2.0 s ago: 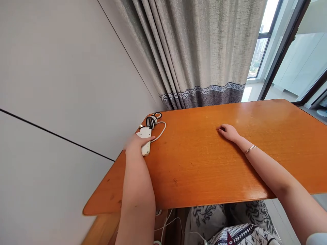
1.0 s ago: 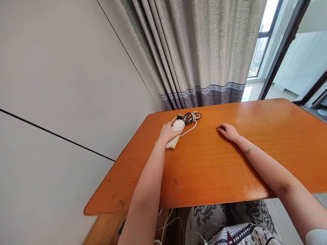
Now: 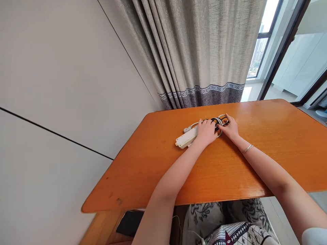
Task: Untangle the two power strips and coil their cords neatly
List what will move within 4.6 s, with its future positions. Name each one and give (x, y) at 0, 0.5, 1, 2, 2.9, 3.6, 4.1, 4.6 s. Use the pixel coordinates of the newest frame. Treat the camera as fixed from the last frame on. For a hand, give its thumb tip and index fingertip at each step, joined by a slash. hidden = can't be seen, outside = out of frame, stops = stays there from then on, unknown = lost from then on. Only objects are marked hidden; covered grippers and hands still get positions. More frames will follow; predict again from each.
yellow power strip with black cord: (187, 137) (185, 137) (185, 134) (187, 133) (184, 129) (181, 131) stops
white power strip with white cord: (190, 144) (190, 145) (188, 143) (187, 141) (184, 140) (190, 142) (180, 146) (187, 144)
left hand: (216, 132)/(214, 126) (215, 131)/(212, 126) (213, 131)/(210, 125) (214, 137)/(221, 128) (209, 126)/(210, 126) (202, 125)/(204, 124) (207, 129)/(208, 130) (202, 131)/(206, 129)
right hand: (217, 125)/(223, 114) (217, 126)/(220, 115) (219, 125)/(219, 117) (220, 121)/(221, 118) (213, 126)/(216, 107) (222, 127)/(224, 125) (252, 113)/(249, 110) (254, 111)/(257, 109)

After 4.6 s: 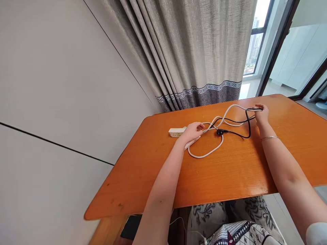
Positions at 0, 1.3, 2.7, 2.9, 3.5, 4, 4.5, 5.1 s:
yellow power strip with black cord: (179, 132) (170, 133) (170, 133) (168, 134) (170, 133) (189, 135) (188, 136) (182, 136)
white power strip with white cord: (187, 144) (188, 137) (183, 143) (183, 143) (183, 143) (183, 143) (181, 145) (177, 147)
left hand: (201, 131)/(205, 129) (192, 122)/(193, 121) (194, 123)/(194, 126) (191, 122)/(192, 124) (186, 115)/(188, 116) (182, 107)/(187, 108) (177, 104)/(182, 107) (169, 102)/(176, 106)
right hand: (252, 107)/(255, 106) (235, 113)/(239, 114) (233, 113)/(228, 109) (232, 122)/(225, 119) (226, 129)/(221, 127) (223, 125)/(218, 124) (228, 121)/(227, 122) (218, 122)/(211, 120)

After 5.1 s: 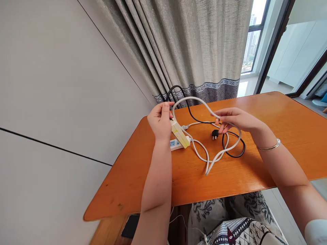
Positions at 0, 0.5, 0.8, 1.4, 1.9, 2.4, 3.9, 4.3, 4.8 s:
yellow power strip with black cord: (180, 135) (182, 138) (182, 141) (200, 150) (192, 137) (203, 148) (203, 151) (204, 148) (203, 147)
left hand: (167, 100)/(174, 104) (164, 101)/(173, 110) (170, 103)/(175, 114) (192, 110)/(194, 125) (176, 99)/(187, 106) (198, 110)/(207, 116) (203, 112)/(196, 133) (191, 104)/(191, 126) (185, 101)/(187, 123)
right hand: (217, 120)/(209, 118) (216, 115)/(219, 106) (235, 104)/(234, 105) (206, 130)/(204, 111) (208, 130)/(204, 128) (206, 151)/(205, 149) (217, 117)/(206, 111) (220, 122)/(214, 107) (232, 112)/(226, 103)

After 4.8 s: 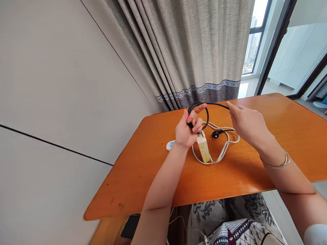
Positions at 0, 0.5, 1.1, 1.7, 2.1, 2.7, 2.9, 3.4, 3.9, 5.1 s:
yellow power strip with black cord: (203, 148) (203, 148) (194, 142) (205, 150) (199, 146) (203, 155) (202, 154) (204, 155) (204, 155) (201, 155)
left hand: (186, 102)/(188, 123) (180, 104)/(188, 127) (145, 101)/(165, 121) (192, 119)/(199, 133) (181, 112)/(187, 127) (191, 107)/(191, 129) (185, 106)/(187, 127) (193, 109)/(194, 129) (192, 110)/(192, 129) (195, 106)/(202, 124)
right hand: (233, 112)/(227, 104) (218, 122)/(214, 104) (220, 121)/(207, 106) (207, 141)/(196, 143) (216, 145)/(214, 139) (213, 125)/(209, 119) (220, 131)/(213, 129) (215, 114)/(211, 113) (214, 121)/(208, 104) (213, 120)/(216, 123)

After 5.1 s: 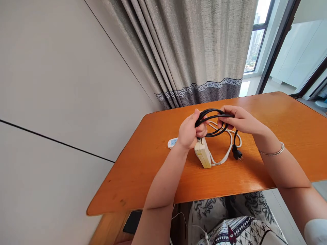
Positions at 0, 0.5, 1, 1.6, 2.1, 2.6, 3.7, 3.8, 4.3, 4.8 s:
yellow power strip with black cord: (203, 153) (204, 154) (205, 154) (204, 153) (205, 154) (205, 154) (205, 153) (205, 153) (204, 153) (194, 137)
left hand: (197, 104)/(204, 122) (195, 107)/(196, 123) (195, 107)/(194, 125) (197, 105)/(197, 122) (205, 107)/(204, 127) (200, 107)/(198, 125) (196, 107)/(195, 124) (195, 107)/(195, 124) (188, 105)/(190, 121) (150, 99)/(168, 115)
right hand: (216, 119)/(218, 121) (223, 116)/(214, 119) (218, 118)/(216, 121) (214, 117)/(211, 114) (222, 110)/(218, 112) (222, 104)/(216, 105) (216, 116)/(209, 107) (217, 117)/(209, 107) (217, 109)/(211, 115) (219, 132)/(211, 118)

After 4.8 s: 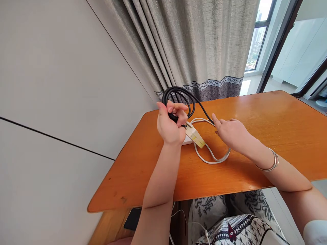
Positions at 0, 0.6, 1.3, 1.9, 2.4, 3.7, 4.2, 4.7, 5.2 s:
yellow power strip with black cord: (195, 135) (201, 143) (208, 146) (212, 150) (210, 149) (212, 134) (217, 112) (215, 113) (217, 110)
left hand: (150, 96)/(168, 112) (186, 118)/(198, 124) (181, 99)/(189, 121) (172, 98)/(197, 113) (184, 97)/(190, 115) (175, 98)/(180, 112) (202, 108)/(210, 110) (203, 111)/(210, 111) unknown
right hand: (219, 130)/(211, 116) (205, 144)/(206, 147) (214, 109)/(215, 94) (220, 100)/(217, 117) (219, 104)/(205, 114) (209, 139)/(207, 127) (215, 114)/(207, 111) (213, 113)/(211, 112) (214, 110)/(213, 110)

